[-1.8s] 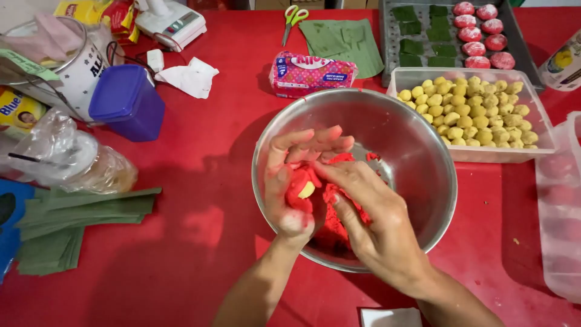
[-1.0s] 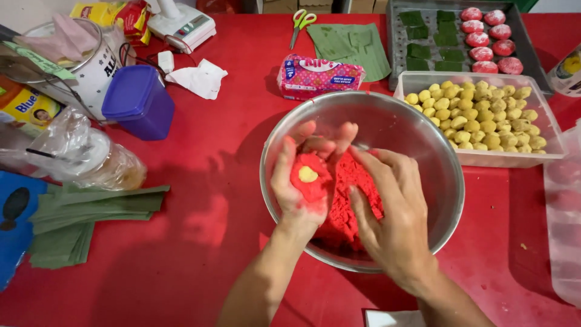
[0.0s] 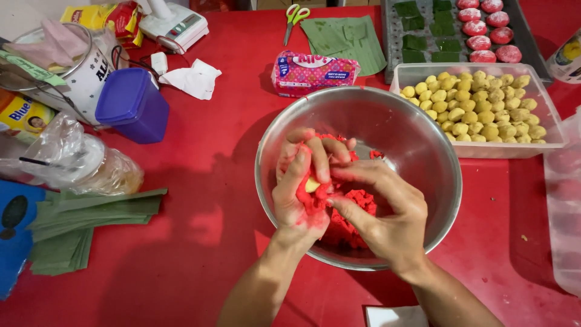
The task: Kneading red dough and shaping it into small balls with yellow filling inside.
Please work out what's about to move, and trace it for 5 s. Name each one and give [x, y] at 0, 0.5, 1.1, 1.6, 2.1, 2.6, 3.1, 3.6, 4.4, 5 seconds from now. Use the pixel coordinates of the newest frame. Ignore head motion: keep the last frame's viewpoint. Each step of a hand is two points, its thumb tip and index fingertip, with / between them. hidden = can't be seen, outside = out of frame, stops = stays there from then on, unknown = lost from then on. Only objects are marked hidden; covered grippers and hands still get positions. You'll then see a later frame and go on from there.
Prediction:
left hand: [305, 151]/[314, 138] [323, 151]/[329, 136] [302, 146]/[318, 139] [281, 142]/[301, 137] [286, 146]/[307, 159] [306, 161]/[311, 179] [296, 154]/[310, 179] [311, 157]/[315, 160] [338, 159]/[339, 155] [307, 147]/[325, 159]
right hand: [327, 201]/[339, 171] [332, 196]/[341, 186] [327, 221]/[328, 194] [318, 218]/[320, 193] [327, 222]/[320, 196] [331, 209]/[335, 183] [324, 214]/[329, 196] [331, 211]/[338, 186] [354, 201]/[342, 186] [322, 212]/[318, 206]

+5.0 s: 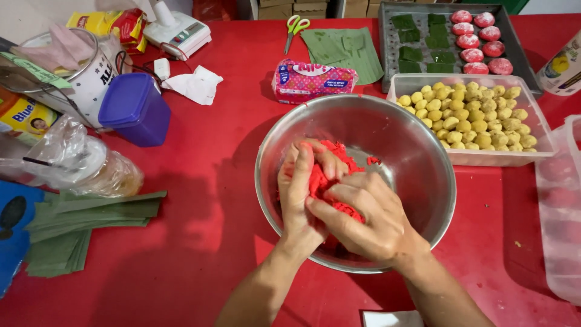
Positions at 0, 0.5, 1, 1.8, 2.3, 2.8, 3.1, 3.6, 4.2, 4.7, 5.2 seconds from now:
left hand: [305, 146]/[322, 158] [313, 154]/[316, 168] [348, 178]/[333, 137] [348, 172]/[334, 148] [321, 169]/[317, 167] [309, 169]/[321, 148] [280, 168]/[322, 143] [289, 144]/[320, 132] [274, 141]/[304, 108] [286, 130]/[335, 107] [290, 137]/[324, 112]
right hand: [319, 209]/[315, 203] [320, 204]/[324, 175] [335, 214]/[334, 182] [349, 208]/[334, 157] [336, 201]/[346, 125] [325, 198]/[335, 162] [344, 185]/[334, 145] [314, 211]/[322, 171] [314, 195]/[317, 153] [317, 200]/[320, 150] [321, 208]/[315, 154]

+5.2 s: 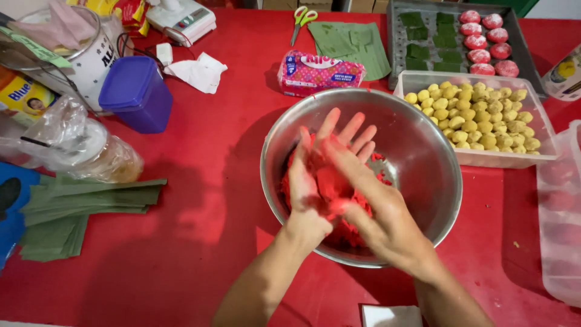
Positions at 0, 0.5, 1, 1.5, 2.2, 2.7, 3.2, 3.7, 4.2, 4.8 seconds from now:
red dough ball with yellow filling: [332, 182] [361, 200] [389, 205] [398, 222] [441, 260] [429, 255] [419, 226] [378, 213] [376, 207] hidden
left hand: [304, 133]/[339, 110] [332, 142]/[369, 120] [350, 150]/[389, 126] [375, 171]/[413, 139] [391, 191]/[430, 153] [375, 197]/[403, 154] [374, 163]/[403, 149] [331, 153]/[359, 122] [337, 148]/[386, 138] [346, 161]/[376, 127]
right hand: [336, 206]/[331, 152] [466, 160]/[397, 113] [410, 212]/[388, 122] [404, 234]/[393, 156] [522, 313]/[457, 194] [510, 304]/[451, 175] [545, 190]/[425, 114] [483, 185]/[399, 113] [437, 181]/[372, 120] [367, 245]/[336, 171]

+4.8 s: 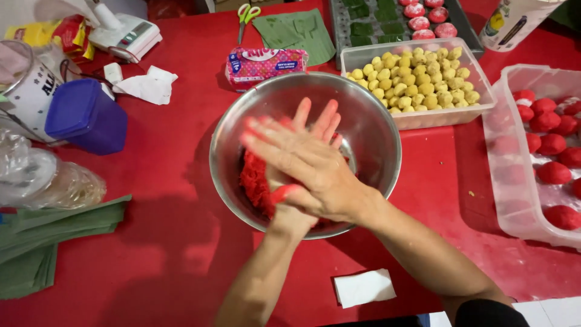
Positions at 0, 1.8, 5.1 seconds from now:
red dough ball with yellow filling: hidden [317, 181] outside
left hand: [277, 135]/[304, 100] [263, 130]/[320, 95] unknown
right hand: [284, 201]/[251, 142] [312, 191]/[280, 135] [573, 235]/outside

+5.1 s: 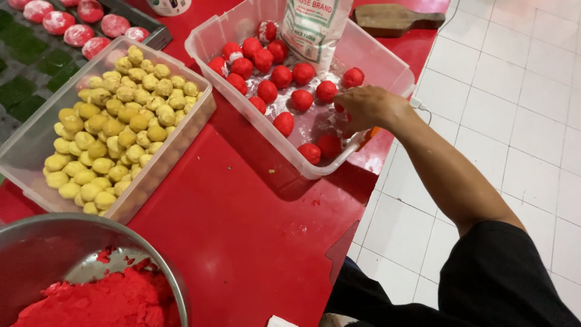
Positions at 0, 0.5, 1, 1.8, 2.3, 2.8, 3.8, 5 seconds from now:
right hand: [346, 135]/[339, 110] [352, 129]/[344, 110] [186, 221]/[151, 200] outside outside outside outside outside

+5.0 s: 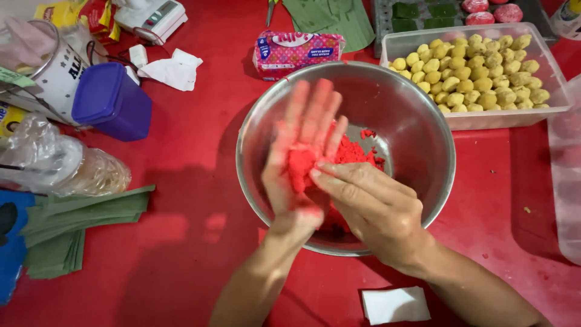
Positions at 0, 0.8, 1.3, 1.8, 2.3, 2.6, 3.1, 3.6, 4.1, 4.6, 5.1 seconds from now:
lump of red dough: [303, 167] [296, 173] [301, 170] [296, 168] [302, 171] [306, 169] [296, 169] [300, 164] [306, 170] [286, 161] [292, 161]
left hand: [283, 124]/[308, 85] [262, 122]/[295, 80] [258, 124]/[297, 82] [257, 120]/[299, 86] [264, 132]/[293, 81] [275, 117]/[319, 85] [246, 121]/[294, 74] [276, 113]/[314, 83] [267, 118]/[315, 85] [251, 117]/[295, 73] [261, 115]/[305, 78]
right hand: [328, 192]/[318, 174] [322, 204]/[306, 173] [311, 200]/[304, 170] [319, 191]/[309, 163] [316, 187]/[305, 164] [317, 189]/[299, 157] [315, 198]/[305, 169] [326, 193]/[311, 150] [317, 194]/[304, 175] [288, 238]/[282, 177] [312, 194]/[293, 174]

